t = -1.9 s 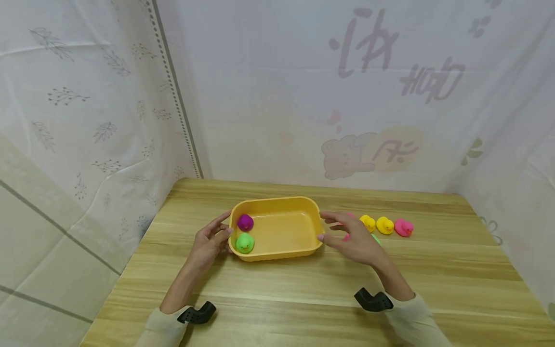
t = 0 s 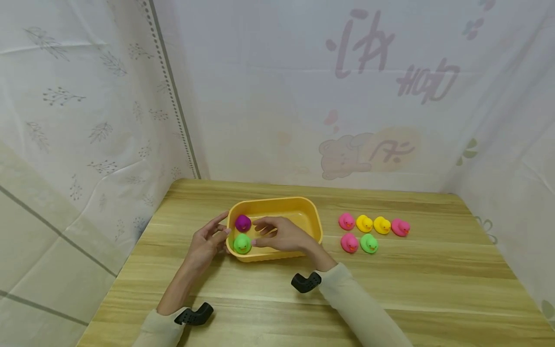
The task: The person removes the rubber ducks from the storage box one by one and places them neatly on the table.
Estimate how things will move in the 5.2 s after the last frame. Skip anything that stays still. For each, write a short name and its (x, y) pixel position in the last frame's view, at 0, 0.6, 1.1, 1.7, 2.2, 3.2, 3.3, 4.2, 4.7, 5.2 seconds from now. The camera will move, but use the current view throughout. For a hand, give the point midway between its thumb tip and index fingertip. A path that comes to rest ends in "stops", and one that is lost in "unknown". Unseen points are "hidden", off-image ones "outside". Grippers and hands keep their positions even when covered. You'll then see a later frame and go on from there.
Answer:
green rubber duck: (243, 244) (242, 244) (243, 244) (246, 244) (251, 241) (263, 235) (264, 235) (288, 230) (304, 226) (322, 224)
right hand: (245, 235) (236, 242) (232, 243) (235, 245) (239, 244) (251, 237) (254, 236) (279, 230) (296, 226) (314, 223)

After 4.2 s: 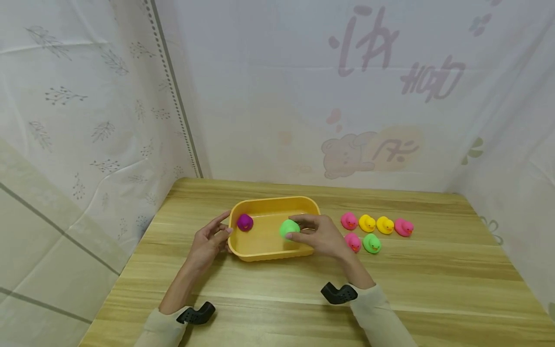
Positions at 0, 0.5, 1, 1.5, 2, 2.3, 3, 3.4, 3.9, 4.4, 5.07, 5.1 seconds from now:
green rubber duck: (290, 229) (306, 226) (325, 224) (343, 221) (362, 223) (372, 226) (387, 234) (391, 240) (392, 245) stops
right hand: (281, 229) (298, 226) (317, 223) (337, 222) (355, 222) (366, 224) (384, 231) (387, 237) (387, 241) (388, 242) (389, 234) (389, 233)

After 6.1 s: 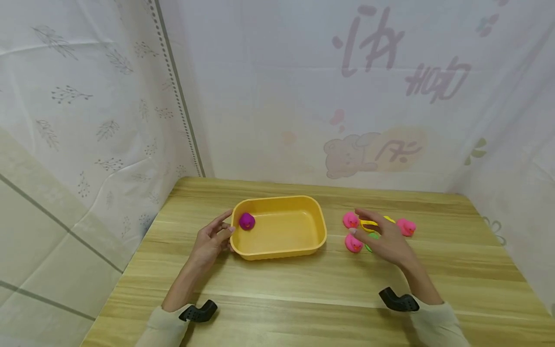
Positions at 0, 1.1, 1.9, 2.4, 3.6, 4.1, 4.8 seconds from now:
right hand: (348, 222) (296, 221) (266, 221) (253, 220) (238, 220) (238, 226) (245, 224)

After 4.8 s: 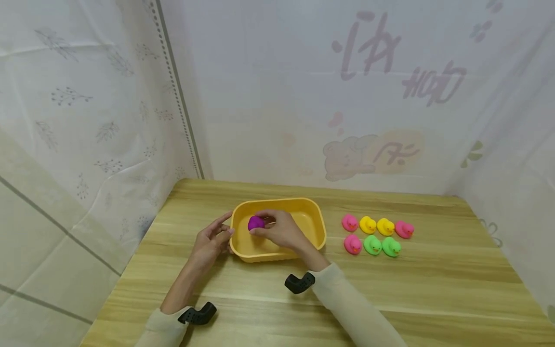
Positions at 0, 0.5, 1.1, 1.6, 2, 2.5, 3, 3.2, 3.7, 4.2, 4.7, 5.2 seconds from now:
purple rubber duck: (256, 225) (263, 228) (274, 226) (289, 222) (307, 217) (331, 218) (353, 216) (363, 217) (384, 221) (402, 230) (412, 240) (411, 247)
right hand: (244, 226) (253, 228) (266, 226) (281, 222) (300, 217) (325, 217) (349, 215) (359, 216) (382, 220) (400, 229) (409, 239) (409, 246)

